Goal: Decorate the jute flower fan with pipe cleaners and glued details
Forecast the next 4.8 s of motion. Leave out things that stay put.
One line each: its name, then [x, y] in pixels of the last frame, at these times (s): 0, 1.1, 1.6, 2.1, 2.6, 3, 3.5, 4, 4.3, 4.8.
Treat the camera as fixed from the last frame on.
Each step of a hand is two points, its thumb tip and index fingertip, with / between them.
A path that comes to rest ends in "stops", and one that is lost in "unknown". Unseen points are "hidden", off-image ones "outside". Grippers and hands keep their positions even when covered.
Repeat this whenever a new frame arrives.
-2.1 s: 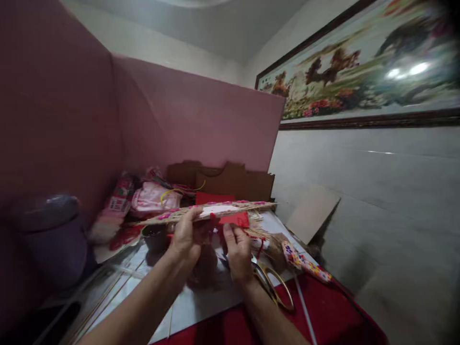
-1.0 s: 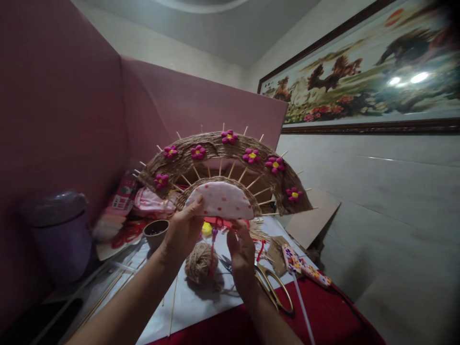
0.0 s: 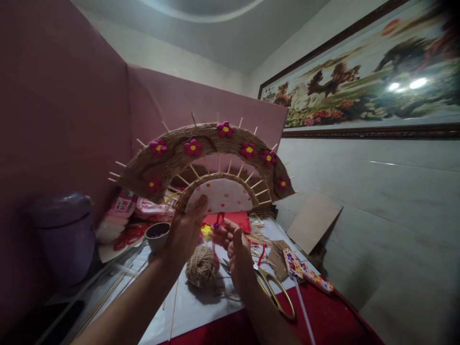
jute fan with pink flowers: [214, 167] [218, 174] [215, 185] [215, 191] [215, 173] [203, 158] [181, 148] [182, 149] [183, 151] [197, 162]
left hand: [207, 196]/[204, 187] [213, 200]/[207, 187] [207, 197]/[209, 194] [203, 198]/[205, 199] [200, 189]/[207, 183] [187, 180]/[194, 172] [173, 172]/[171, 156] [178, 174]/[175, 161] [181, 177]/[166, 159] [195, 184]/[187, 172]
right hand: [241, 227]/[224, 222] [238, 230]/[235, 234] [237, 232]/[235, 233] [250, 227]/[242, 226] [239, 226]/[218, 225] [214, 246]/[208, 246] [213, 242]/[212, 242] [225, 230]/[225, 239] [231, 230]/[229, 241] [225, 224]/[224, 216]

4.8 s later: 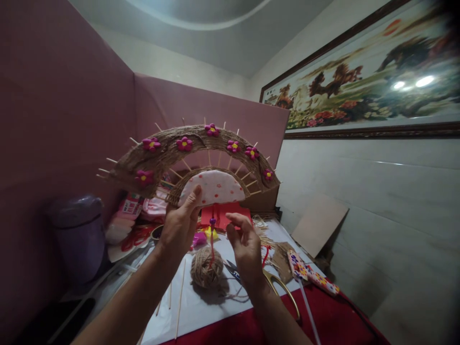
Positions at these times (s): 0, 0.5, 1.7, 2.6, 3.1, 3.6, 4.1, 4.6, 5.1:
jute fan with pink flowers: [201, 165] [209, 173] [209, 191] [205, 190] [204, 188] [212, 189] stops
dark blue thread snips: [234, 272] [234, 272] [234, 272] [234, 272] [244, 259] [278, 231] [254, 219] [244, 222] [237, 220]
left hand: [199, 186]/[192, 174] [206, 189]/[208, 186] [213, 203]/[211, 201] [209, 200]/[208, 197] [208, 199]/[206, 197] [208, 198]/[206, 194] [210, 199]/[208, 197] [212, 197]/[212, 197] [214, 197]/[211, 197]
right hand: [229, 225]/[227, 217] [226, 218]/[224, 218] [270, 218]/[265, 220] [262, 279]/[258, 276] [259, 276]/[250, 267] [275, 237]/[264, 226] [261, 225]/[251, 205] [252, 229]/[242, 208] [246, 232]/[237, 211]

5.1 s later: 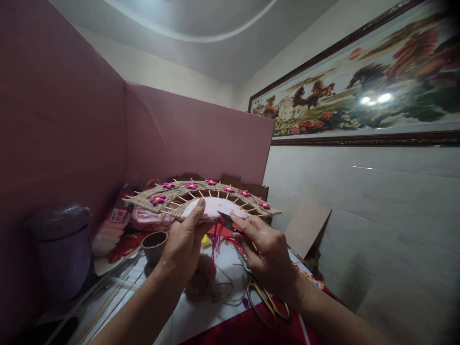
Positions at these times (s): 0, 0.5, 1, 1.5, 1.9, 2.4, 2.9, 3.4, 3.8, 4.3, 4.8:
jute fan with pink flowers: [206, 198] [203, 196] [200, 196] [198, 194] [198, 195] [198, 193] [198, 194] [195, 194] [201, 194] [204, 194] [205, 198]
dark blue thread snips: [229, 222] [228, 223] [230, 226] [232, 226] [232, 226] [232, 224] [234, 222] [235, 265] [235, 261] [233, 280] [233, 280]
left hand: [207, 203]/[204, 203] [207, 202]/[208, 204] [205, 201]/[208, 205] [208, 201]/[208, 203] [207, 201]/[208, 203] [208, 201]/[210, 203] [205, 200]/[209, 202] [195, 200]/[194, 196] [201, 204]/[198, 193] [210, 213]/[206, 206] [212, 215]/[210, 212]
right hand: [238, 235]/[229, 215] [235, 235]/[226, 217] [235, 234]/[227, 215] [231, 230]/[230, 219] [231, 231]/[230, 220] [230, 231]/[229, 219] [236, 228]/[231, 219] [231, 267]/[228, 261] [238, 265]/[236, 263] [237, 246]/[229, 230] [226, 233]/[216, 217]

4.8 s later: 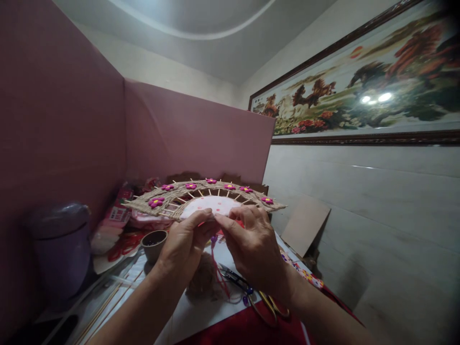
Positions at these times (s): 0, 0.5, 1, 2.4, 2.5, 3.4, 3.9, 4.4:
left hand: [212, 213]/[210, 211] [213, 213]/[212, 205] [214, 211]/[211, 198] [211, 210]/[209, 207] [211, 209]/[211, 205] stops
right hand: [227, 231]/[216, 215] [233, 236]/[222, 220] [228, 232]/[217, 214] [227, 231]/[217, 215] [225, 234]/[213, 220] [224, 234]/[214, 220] [222, 229]/[213, 211] [223, 240]/[213, 223]

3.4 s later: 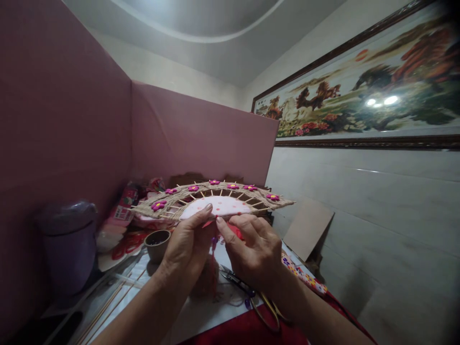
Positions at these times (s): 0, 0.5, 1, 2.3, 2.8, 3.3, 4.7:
left hand: [214, 208]/[217, 205] [215, 210]/[215, 207] [217, 213]/[215, 205] [217, 213]/[215, 199] [217, 214]/[215, 204] [215, 213]/[211, 200] [211, 209]/[206, 193]
right hand: [228, 235]/[218, 221] [226, 230]/[217, 212] [226, 241]/[217, 224] [228, 244]/[220, 224] [229, 233]/[218, 220] [242, 245]/[234, 231] [260, 266]/[260, 259]

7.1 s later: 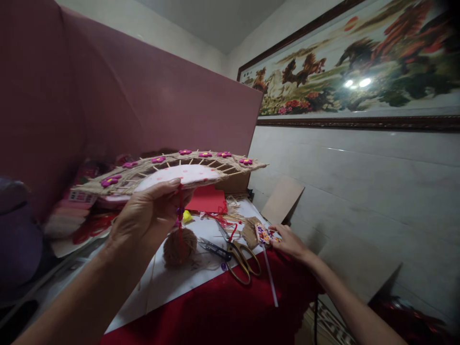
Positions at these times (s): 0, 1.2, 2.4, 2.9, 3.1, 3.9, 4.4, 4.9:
jute fan with pink flowers: [176, 170] [227, 186] [229, 211] [231, 209] [230, 208] [223, 204] stops
floral patterned glue gun: [267, 236] [266, 235] [279, 224] [271, 224] [269, 225] [264, 242] stops
left hand: [183, 184]/[178, 166] [237, 198]/[232, 192] [241, 221]/[234, 217] [241, 220]/[235, 216] [240, 219]/[234, 214] [234, 216]/[228, 212] stops
right hand: [273, 241]/[267, 230] [269, 239]/[263, 231] [286, 232]/[278, 232] [278, 231]/[272, 226] [275, 231]/[271, 225] [276, 225]/[270, 230] [279, 230]/[276, 232] [275, 217]/[276, 220]

